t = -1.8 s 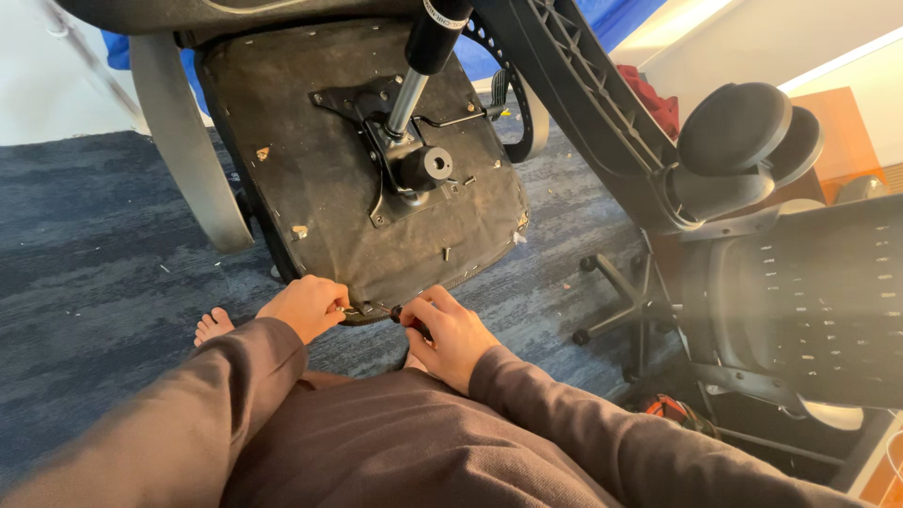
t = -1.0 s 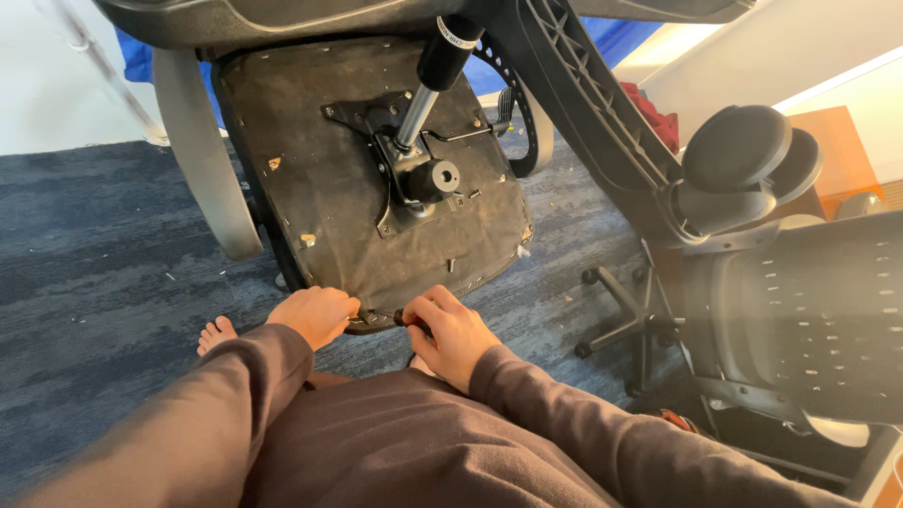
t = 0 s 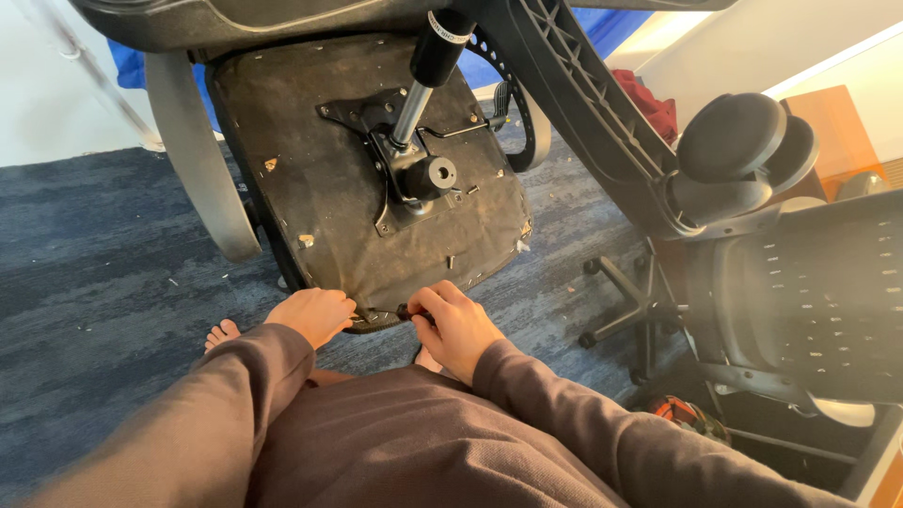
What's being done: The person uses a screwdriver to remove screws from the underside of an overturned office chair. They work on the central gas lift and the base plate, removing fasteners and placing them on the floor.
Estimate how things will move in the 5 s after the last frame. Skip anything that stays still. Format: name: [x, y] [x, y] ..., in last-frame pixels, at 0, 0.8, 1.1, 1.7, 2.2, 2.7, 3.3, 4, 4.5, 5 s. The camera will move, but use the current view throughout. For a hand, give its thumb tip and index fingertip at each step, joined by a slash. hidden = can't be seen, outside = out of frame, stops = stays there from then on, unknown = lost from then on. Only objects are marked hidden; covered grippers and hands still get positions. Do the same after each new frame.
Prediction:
metal screw: hidden hidden hidden hidden hidden hidden hidden hidden [416, 272] [429, 240]
left hand: [349, 326]/[339, 317] [352, 333]/[345, 325] [349, 335]/[336, 331] [346, 329]/[331, 324] [337, 334]/[338, 327] [337, 329]/[332, 322] [332, 336]/[330, 328] [336, 338]/[332, 329] [400, 281]/[391, 265] [314, 297]/[308, 263]

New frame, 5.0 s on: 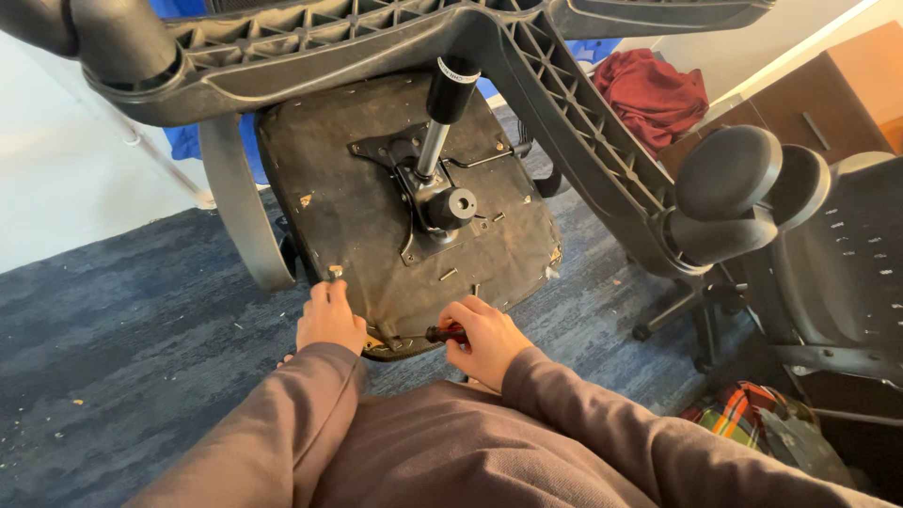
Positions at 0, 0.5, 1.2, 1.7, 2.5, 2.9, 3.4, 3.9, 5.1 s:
black office chair: [423, 179] [426, 174] [421, 178] [413, 158] [411, 172] stops
dark-handled screwdriver: [437, 334] [423, 312] [401, 289] [401, 285] [395, 286] [392, 287] [387, 289] [408, 287] [365, 285]
left hand: [350, 318]/[341, 287] [347, 325]/[354, 307] [354, 314]/[363, 305] [359, 234]/[364, 240] [338, 293]/[346, 263] [333, 353]/[361, 310] [335, 350]/[361, 313] [336, 351]/[361, 315] [380, 294]/[377, 279]
right hand: [452, 343]/[445, 325] [428, 316]/[430, 296] [411, 292]/[411, 276] [404, 293]/[401, 275] [403, 284]/[409, 262] [402, 289]/[407, 271] [398, 293]/[403, 276] [428, 279]/[438, 270] [371, 295]/[361, 272]

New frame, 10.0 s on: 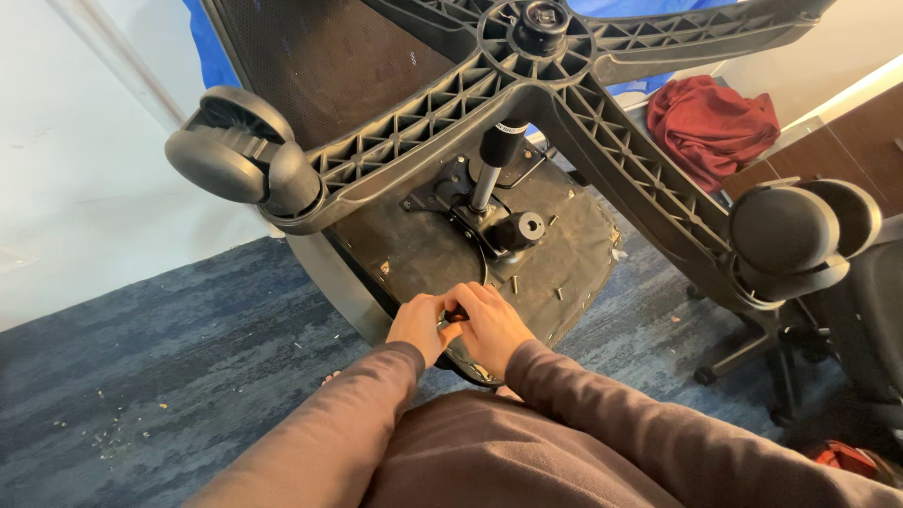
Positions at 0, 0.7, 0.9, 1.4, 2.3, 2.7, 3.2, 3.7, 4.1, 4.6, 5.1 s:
right hand: [459, 323]/[452, 304] [458, 328]/[456, 307] [464, 331]/[450, 312] [452, 331]/[459, 308] [453, 327]/[451, 307] [446, 328]/[448, 310] [456, 333]/[442, 322] [454, 337]/[443, 318] [459, 336]/[448, 316] [451, 335]/[450, 310] [457, 325]/[445, 306]

